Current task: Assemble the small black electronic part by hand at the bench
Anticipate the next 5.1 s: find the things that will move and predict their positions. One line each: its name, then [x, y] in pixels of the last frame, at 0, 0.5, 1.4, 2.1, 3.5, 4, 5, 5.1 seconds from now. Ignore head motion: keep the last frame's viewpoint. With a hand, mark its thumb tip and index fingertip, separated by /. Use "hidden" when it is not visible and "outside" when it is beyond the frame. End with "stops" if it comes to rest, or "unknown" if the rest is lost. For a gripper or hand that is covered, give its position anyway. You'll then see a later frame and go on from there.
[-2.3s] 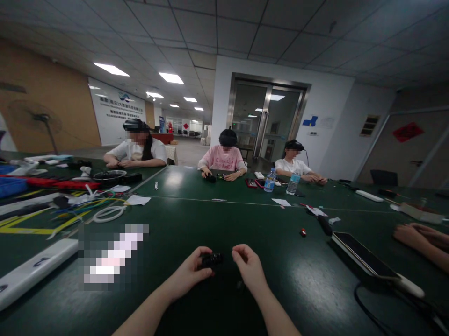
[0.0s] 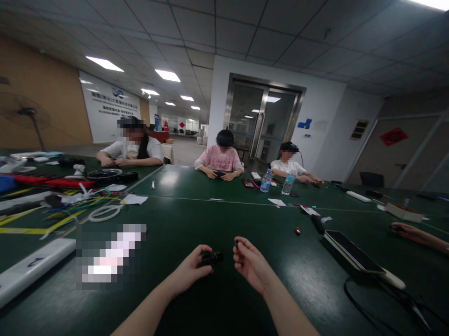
small dark metallic cap piece: [236, 244] [229, 242] [214, 262] [216, 262] [216, 265] [215, 265] [215, 261] [215, 261]
right hand: [238, 243]/[236, 239] [231, 242]/[229, 236] [216, 268]/[213, 262] [218, 268]/[213, 265] [217, 272]/[212, 267] [222, 267]/[213, 259] [212, 269]/[212, 258] [212, 269]/[212, 258]

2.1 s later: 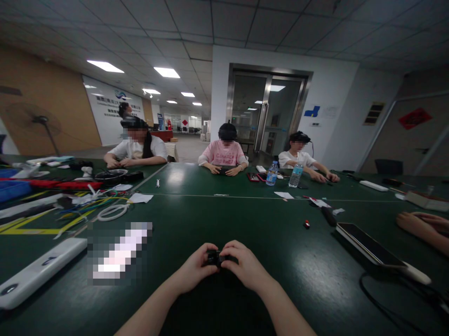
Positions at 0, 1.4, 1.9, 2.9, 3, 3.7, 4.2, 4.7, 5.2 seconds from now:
small dark metallic cap piece: [222, 259] [221, 262] [220, 262] [220, 257] [221, 257] [231, 241] [250, 232] [247, 234] [224, 250]
left hand: [218, 271]/[219, 252] [217, 271]/[219, 253] [216, 264]/[217, 251] [216, 263]/[217, 248] [216, 263]/[217, 249] [216, 260]/[216, 248] [214, 259]/[215, 246] [215, 260]/[215, 246] [216, 264]/[217, 247]
right hand: [224, 265]/[219, 261] [223, 269]/[218, 263] [228, 264]/[218, 255] [218, 265]/[217, 255] [218, 265]/[218, 254] [231, 243]/[230, 237] [252, 234]/[250, 228] [250, 236]/[249, 229] [223, 256]/[222, 247]

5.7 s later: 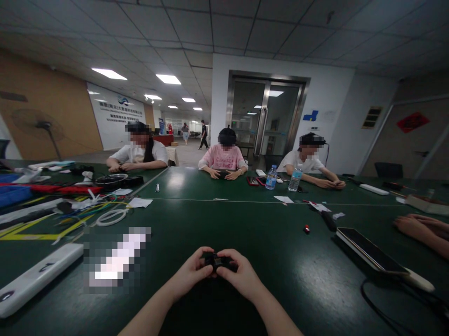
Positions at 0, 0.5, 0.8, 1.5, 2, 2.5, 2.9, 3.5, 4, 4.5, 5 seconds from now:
small dark metallic cap piece: [218, 262] [218, 264] [218, 264] [218, 258] [217, 262] [218, 263] [220, 262] [235, 243] [249, 238] [256, 236] [245, 240]
right hand: [219, 270]/[216, 256] [218, 273]/[214, 259] [216, 277]/[212, 261] [222, 265]/[218, 255] [220, 266]/[216, 257] [218, 270]/[217, 261] [219, 267]/[218, 261] [236, 247]/[236, 239] [252, 239]/[250, 232] [258, 236]/[257, 233] [246, 243]/[245, 235]

